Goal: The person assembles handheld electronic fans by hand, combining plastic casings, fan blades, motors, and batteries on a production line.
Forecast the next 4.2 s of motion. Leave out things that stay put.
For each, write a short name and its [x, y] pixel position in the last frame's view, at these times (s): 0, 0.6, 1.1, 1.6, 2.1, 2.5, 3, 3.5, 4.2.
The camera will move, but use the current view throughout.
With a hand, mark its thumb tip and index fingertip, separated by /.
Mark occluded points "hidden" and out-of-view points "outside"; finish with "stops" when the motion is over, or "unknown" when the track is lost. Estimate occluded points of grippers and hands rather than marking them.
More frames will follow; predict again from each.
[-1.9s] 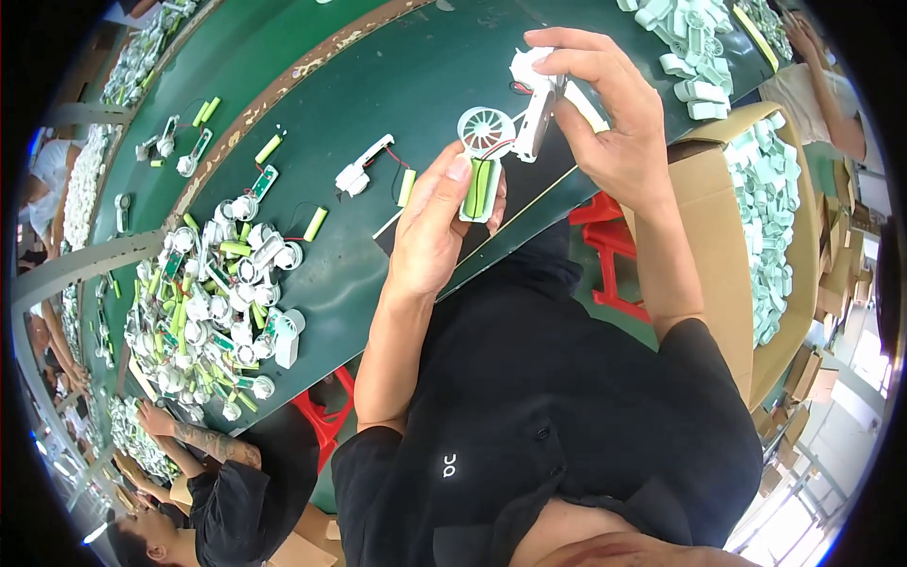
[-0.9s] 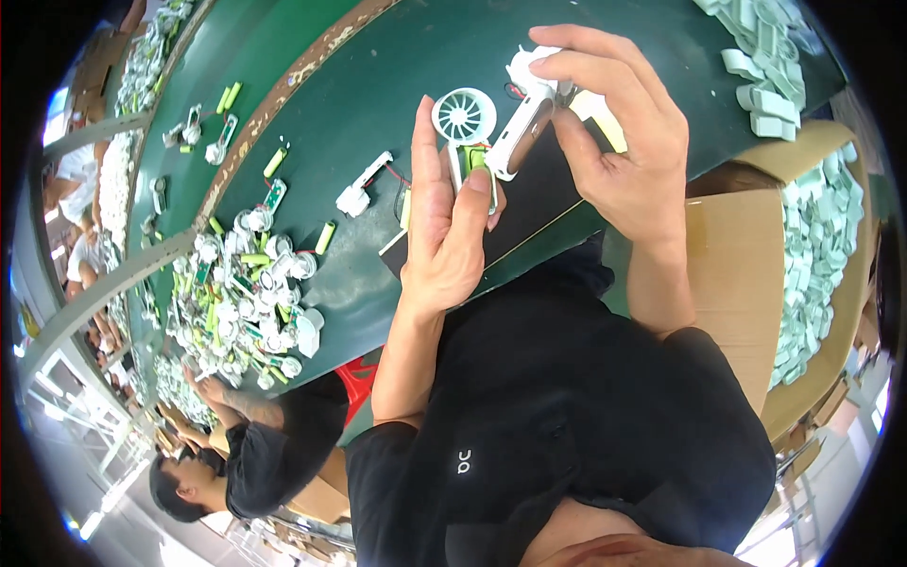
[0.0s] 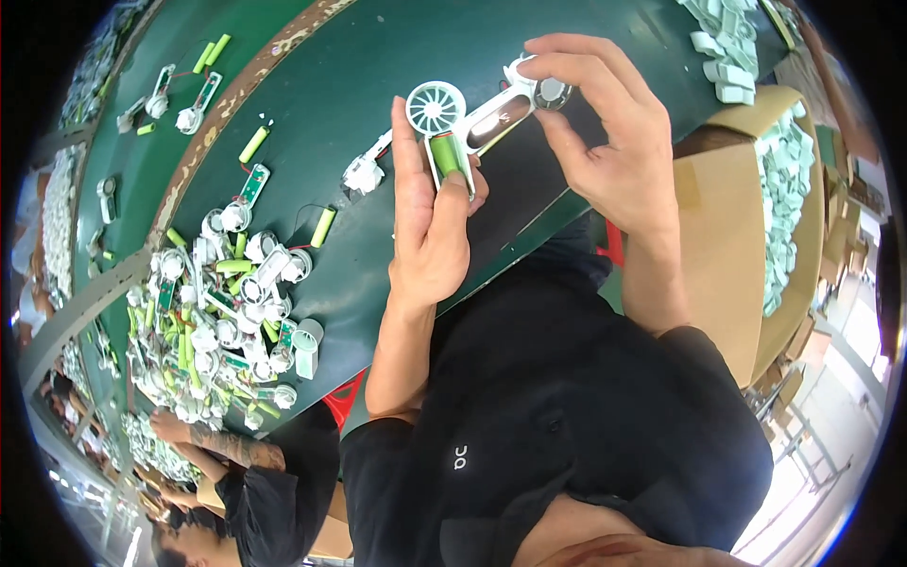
mint fan casing with round grille: [441, 133] [460, 165] [521, 157] [514, 164] [516, 157] [524, 154] [507, 150] [502, 146] [493, 137]
white fan motor assembly with green battery: [510, 103] [497, 154] [556, 153] [540, 138] [546, 138] hidden hidden hidden hidden
small black foam pad: hidden hidden hidden [591, 92] [596, 167] [559, 201] [542, 201] [529, 194] hidden
black foam sheet with yellow backing: [503, 191] [503, 191] [503, 191] [501, 171] [521, 172] stops
left hand: [462, 178]/[403, 101] [478, 212]/[442, 123] [530, 229]/[489, 112] [535, 215]/[469, 133] [530, 210]/[480, 115] [528, 208]/[487, 122] [520, 208]/[477, 126] [526, 205]/[469, 128] [503, 170]/[464, 106]
right hand: [550, 103]/[530, 69] [625, 144]/[627, 118] [606, 110]/[598, 90] [593, 106]/[601, 102] [612, 173]/[619, 162] [593, 189]/[597, 182] [570, 187]/[571, 181] [552, 182]/[548, 181] [518, 183]/[519, 176]

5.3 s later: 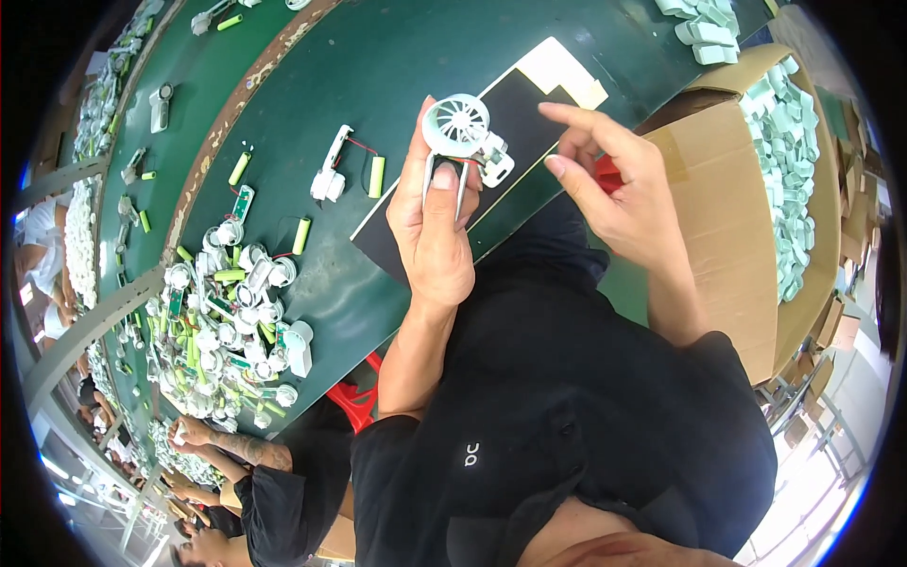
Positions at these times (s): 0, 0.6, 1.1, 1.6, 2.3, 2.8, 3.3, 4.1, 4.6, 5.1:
mint fan casing with round grille: [453, 149] [470, 144] [467, 151] [473, 142] [464, 138] [462, 141] [463, 138] [462, 142] [482, 152] [517, 158]
white fan motor assembly with green battery: [492, 157] [512, 145] [516, 148] [521, 149] [514, 143] [509, 148] [506, 140] [501, 147] [514, 160] [540, 176]
small black foam pad: [451, 167] [470, 168] [462, 168] hidden hidden hidden hidden hidden hidden hidden
left hand: [447, 164]/[432, 103] [462, 187]/[438, 104] [455, 160]/[429, 109] [466, 151]/[444, 103] [480, 149]/[486, 121] [486, 152]/[484, 115] [475, 163]/[453, 110] [487, 163]/[449, 107] [497, 173]/[466, 110] [514, 204]/[508, 156]
right hand: [556, 162]/[549, 109] [536, 131]/[506, 135] [535, 131]/[515, 104] [520, 172]/[534, 109] [524, 155]/[528, 96] [511, 164]/[516, 106] [506, 147]/[516, 102] [499, 142]/[498, 110] [505, 147]/[504, 111] [543, 71]/[521, 108]

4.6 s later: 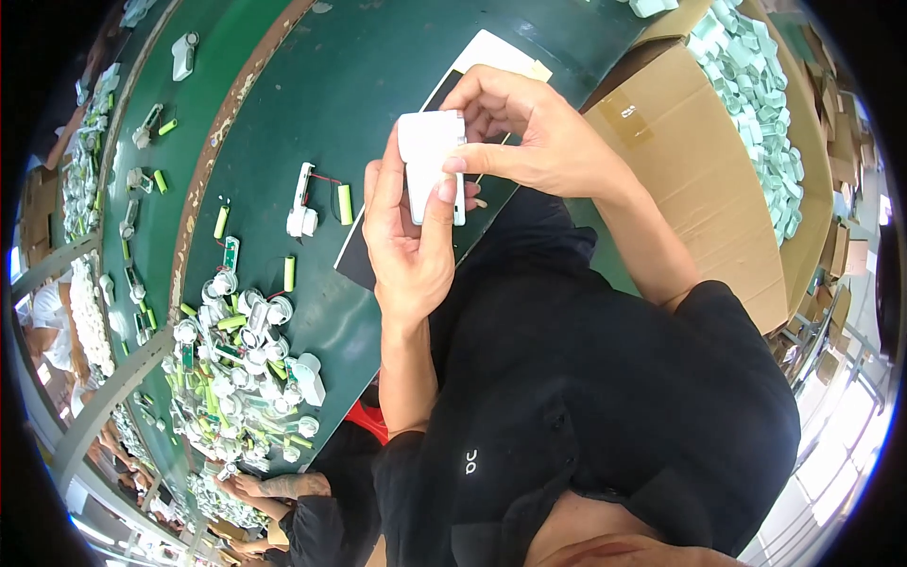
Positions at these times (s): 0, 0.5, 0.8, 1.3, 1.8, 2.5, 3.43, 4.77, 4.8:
mint fan casing with round grille: [427, 160] [435, 173] [449, 169] [459, 181] [390, 177] hidden [125, 110] [76, 223] [76, 223]
white fan motor assembly with green battery: [459, 160] [460, 184] [469, 183] [425, 181] [377, 180] hidden [125, 110] [76, 223] [76, 223]
bunch of white fan motor assemblies with green batteries: hidden hidden hidden hidden hidden hidden [213, 65] [197, 79] [197, 77]
left hand: [445, 176]/[406, 124] [466, 202]/[455, 158] [481, 216]/[443, 144] [502, 205]/[450, 152] [430, 183]/[449, 143] [274, 170]/[269, 143] [136, 121]/[122, 132] [176, 151]/[155, 166] [182, 143]/[161, 154]
right hand: [444, 150]/[438, 115] [453, 68]/[449, 109] [485, 56]/[459, 105] [475, 56]/[469, 112] [507, 20]/[466, 38] [478, 106]/[472, 111] [426, 125]/[433, 119] [190, 93]/[180, 66] [191, 91]/[180, 69]

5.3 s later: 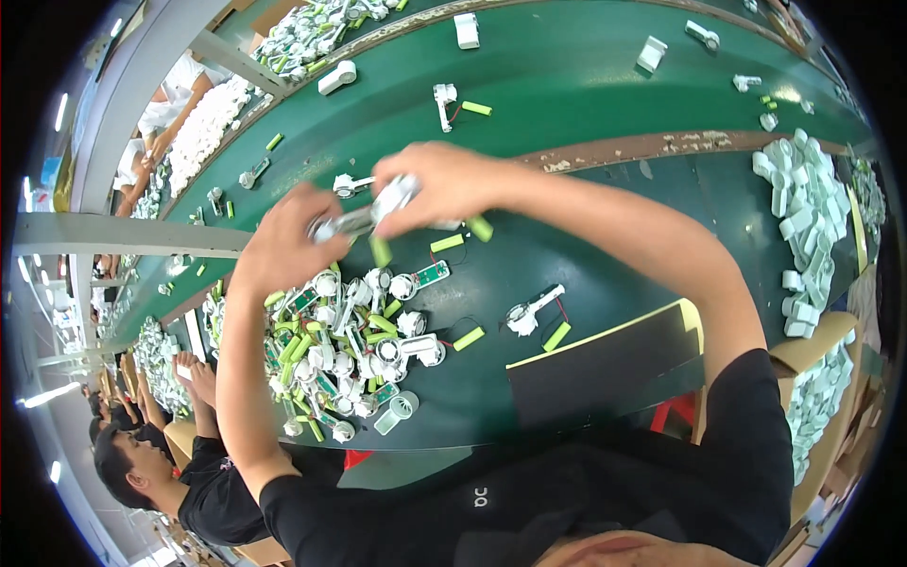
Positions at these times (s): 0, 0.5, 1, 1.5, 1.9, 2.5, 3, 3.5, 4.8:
white fan motor assembly with green battery: [337, 227] [300, 284] hidden hidden hidden hidden hidden hidden hidden
bunch of white fan motor assemblies with green batteries: [397, 198] [362, 277] hidden hidden hidden hidden hidden hidden hidden
white fan motor assembly with green battery: [353, 184] [353, 184] [359, 186] [267, 423] [312, 432] hidden hidden hidden hidden
white fan motor assembly with green battery: [445, 105] [445, 105] [489, 109] [520, 131] [651, 293] [694, 316] [689, 307] [686, 289] [653, 327]
mint fan casing with round grille: hidden hidden hidden hidden hidden hidden hidden [699, 243] [603, 357]
left hand: [343, 241]/[331, 222] [297, 293]/[284, 262] [358, 185]/[364, 161] [300, 357]/[286, 350] [339, 379]/[320, 357] [743, 363]/[756, 342] [789, 286]/[789, 280] [702, 227]/[705, 226] [589, 334]/[623, 325]
right hand: [387, 237]/[386, 198] [376, 173]/[374, 140] [495, 113]/[488, 96] [529, 104]/[513, 89] [649, 293]/[662, 260] [654, 339]/[671, 320] [636, 361]/[654, 326] [673, 304]/[698, 286] [674, 370]/[683, 323]

